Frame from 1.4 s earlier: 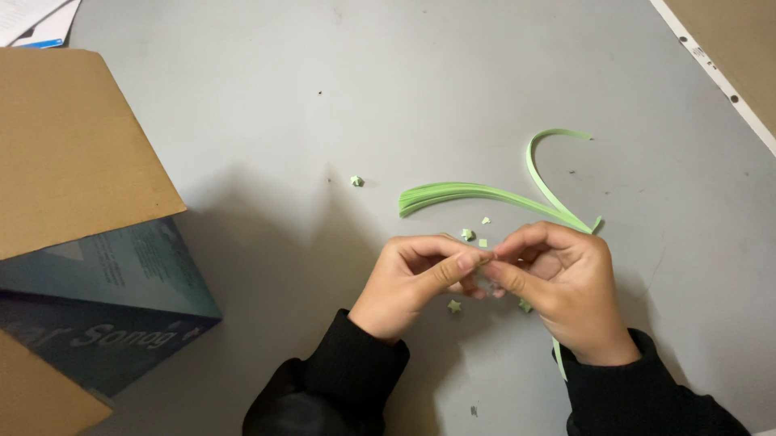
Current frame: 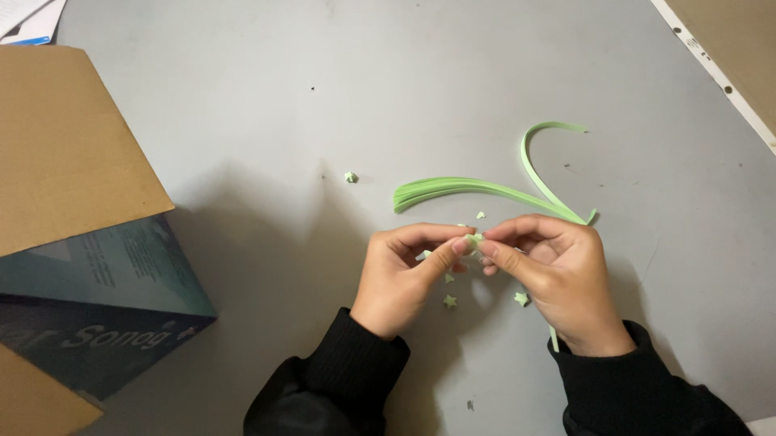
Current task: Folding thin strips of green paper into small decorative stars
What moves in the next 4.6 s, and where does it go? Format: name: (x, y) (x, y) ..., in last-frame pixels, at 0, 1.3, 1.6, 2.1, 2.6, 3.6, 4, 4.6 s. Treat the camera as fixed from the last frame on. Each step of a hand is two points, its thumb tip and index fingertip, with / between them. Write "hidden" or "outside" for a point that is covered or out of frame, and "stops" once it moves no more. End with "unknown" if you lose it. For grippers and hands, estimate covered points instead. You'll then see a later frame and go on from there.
green paper strip folded into a star: (473, 243) (475, 246) (474, 244) (477, 248) (475, 244) (478, 258) (472, 247) (475, 253)
left hand: (467, 242)/(472, 239) (462, 239)/(470, 242) (462, 241)/(470, 238) (470, 252)/(485, 247) (471, 251)/(471, 232) (471, 262)/(480, 243) (457, 237)/(464, 240) (468, 250)/(479, 252)

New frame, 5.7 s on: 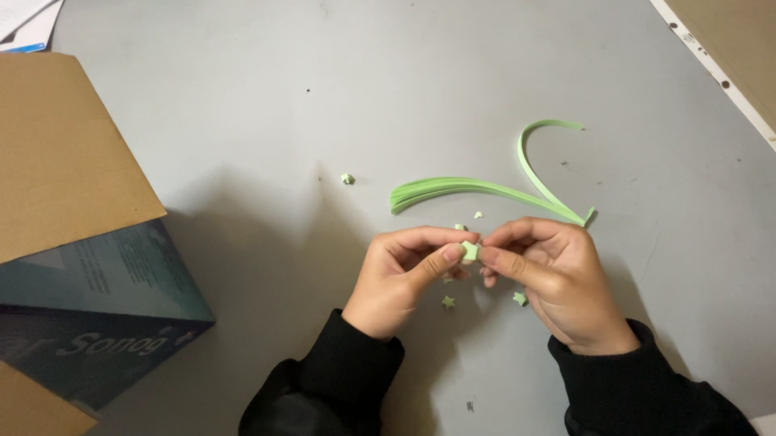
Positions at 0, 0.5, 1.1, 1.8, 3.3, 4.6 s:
left hand: (458, 250)/(472, 241) (464, 251)/(479, 240) (463, 252)/(477, 249) (460, 246)/(465, 237) (471, 253)/(472, 236) (476, 260)/(483, 241)
right hand: (485, 256)/(484, 251) (480, 250)/(492, 251) (480, 251)/(478, 243) (481, 246)/(485, 239) (497, 240)/(504, 232) (485, 246)/(495, 233)

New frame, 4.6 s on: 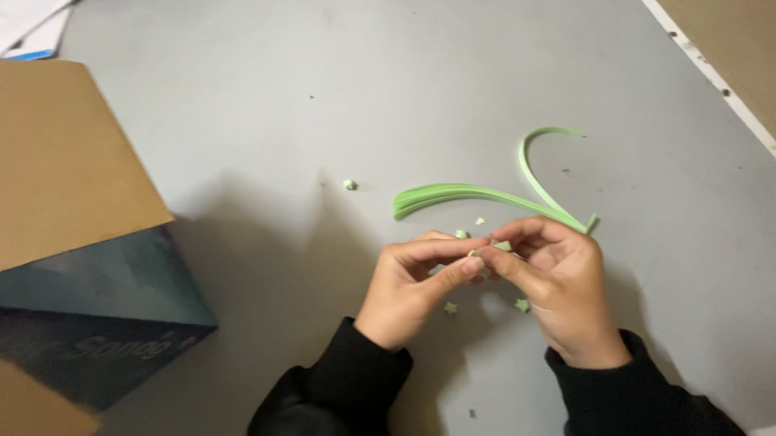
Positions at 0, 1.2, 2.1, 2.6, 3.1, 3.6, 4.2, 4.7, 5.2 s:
green paper strip folded into a star: (474, 254) (477, 257) (476, 262) (476, 260) (481, 278) (473, 255) (475, 256) (480, 263) (480, 265)
left hand: (478, 266)/(485, 246) (470, 261)/(483, 246) (470, 261)/(477, 254) (468, 255)/(474, 250) (477, 276)/(486, 260) (467, 259)/(465, 245) (467, 254)/(451, 252) (469, 269)/(471, 264) (471, 260)/(465, 264)
right hand: (487, 251)/(497, 239) (487, 254)/(494, 250) (491, 258)/(492, 248) (494, 257)/(502, 252) (482, 280)/(490, 253) (482, 257)/(476, 250) (471, 269)/(473, 248) (478, 276)/(477, 253) (474, 278)/(480, 258)

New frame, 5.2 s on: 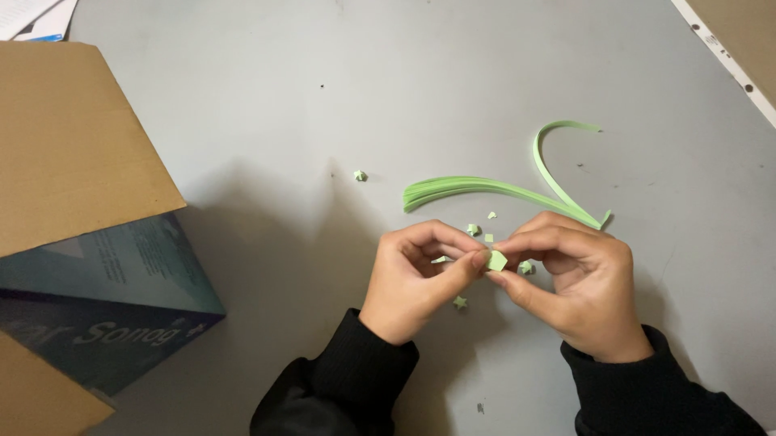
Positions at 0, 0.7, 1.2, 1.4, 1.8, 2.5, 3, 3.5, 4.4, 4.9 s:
green paper strip folded into a star: (496, 260) (497, 256) (497, 247) (497, 249) (495, 247) (493, 245) (493, 243) (497, 249) stops
left hand: (487, 254)/(479, 258) (490, 257)/(486, 254) (482, 250)/(495, 227) (482, 248)/(489, 233) (486, 243)/(488, 249) (482, 249)/(486, 249) (475, 242)/(479, 246) (478, 244)/(478, 251) (474, 242)/(477, 251) (469, 243)/(477, 250)
right hand: (488, 274)/(496, 253) (488, 268)/(496, 248) (494, 262)/(500, 239) (494, 263)/(499, 239) (494, 250)/(492, 234) (490, 252)/(497, 238) (490, 253)/(498, 233) (495, 260)/(498, 238) stops

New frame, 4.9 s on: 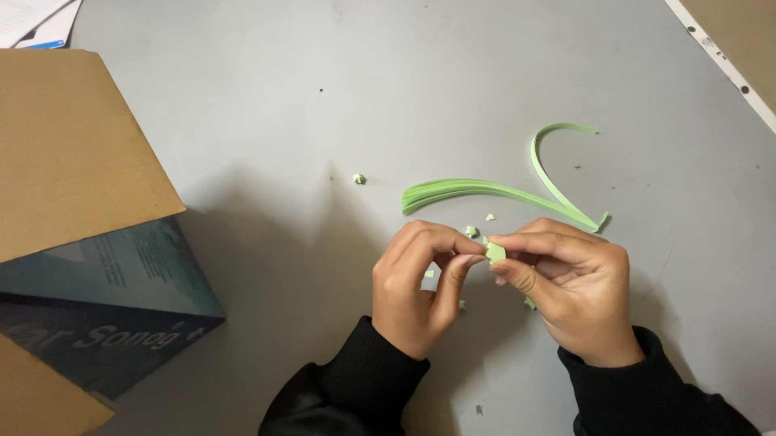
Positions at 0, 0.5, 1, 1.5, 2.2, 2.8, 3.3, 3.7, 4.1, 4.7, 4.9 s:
green paper strip folded into a star: (495, 253) (492, 257) (498, 256) (497, 260) (508, 263) (500, 260) (511, 262) (512, 268) stops
left hand: (467, 246)/(476, 253) (466, 247)/(472, 253) (478, 248)/(473, 256) (474, 253)/(477, 257) (487, 259)/(491, 263) (475, 256)/(478, 264) (481, 255)/(483, 261) (490, 264)/(494, 268) (487, 265)/(489, 270) (479, 260)/(486, 262) (489, 267)/(495, 270)
right hand: (492, 265)/(494, 243) (489, 269)/(489, 245) (495, 270)/(495, 247) (491, 276)/(492, 254) (498, 282)/(503, 260) (492, 273)/(496, 254) (510, 277)/(506, 254) (506, 288)/(514, 269) (502, 289)/(510, 271) (515, 280)/(505, 261) (512, 283)/(508, 269)

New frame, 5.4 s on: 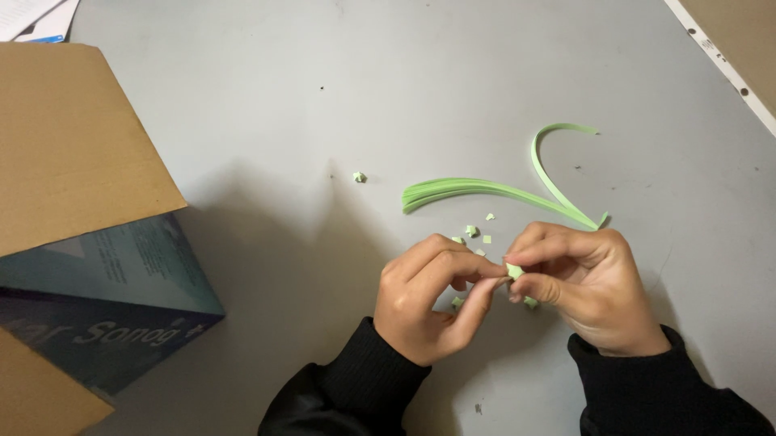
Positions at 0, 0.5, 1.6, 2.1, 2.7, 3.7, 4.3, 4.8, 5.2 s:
green paper strip folded into a star: (514, 271) (533, 237) (476, 274) (476, 274) (476, 274) (476, 274) (476, 274) hidden hidden
bundle of green paper strips: (491, 187) (491, 187) (499, 183) (492, 184) (499, 187) (458, 170) (506, 200) (503, 180) (503, 180)
single green paper strip: hidden hidden hidden hidden hidden hidden (605, 101) (526, 296) (502, 307)
left hand: (493, 269)/(497, 275) (471, 250)/(481, 252) unknown
right hand: (515, 285)/(510, 270) (530, 251)/(534, 232) (577, 224)/(584, 205) (583, 239)/(581, 226) (592, 225)/(583, 231) (589, 234)/(581, 242) (582, 226)/(575, 225) (568, 233)/(539, 232) (526, 225)/(523, 246)

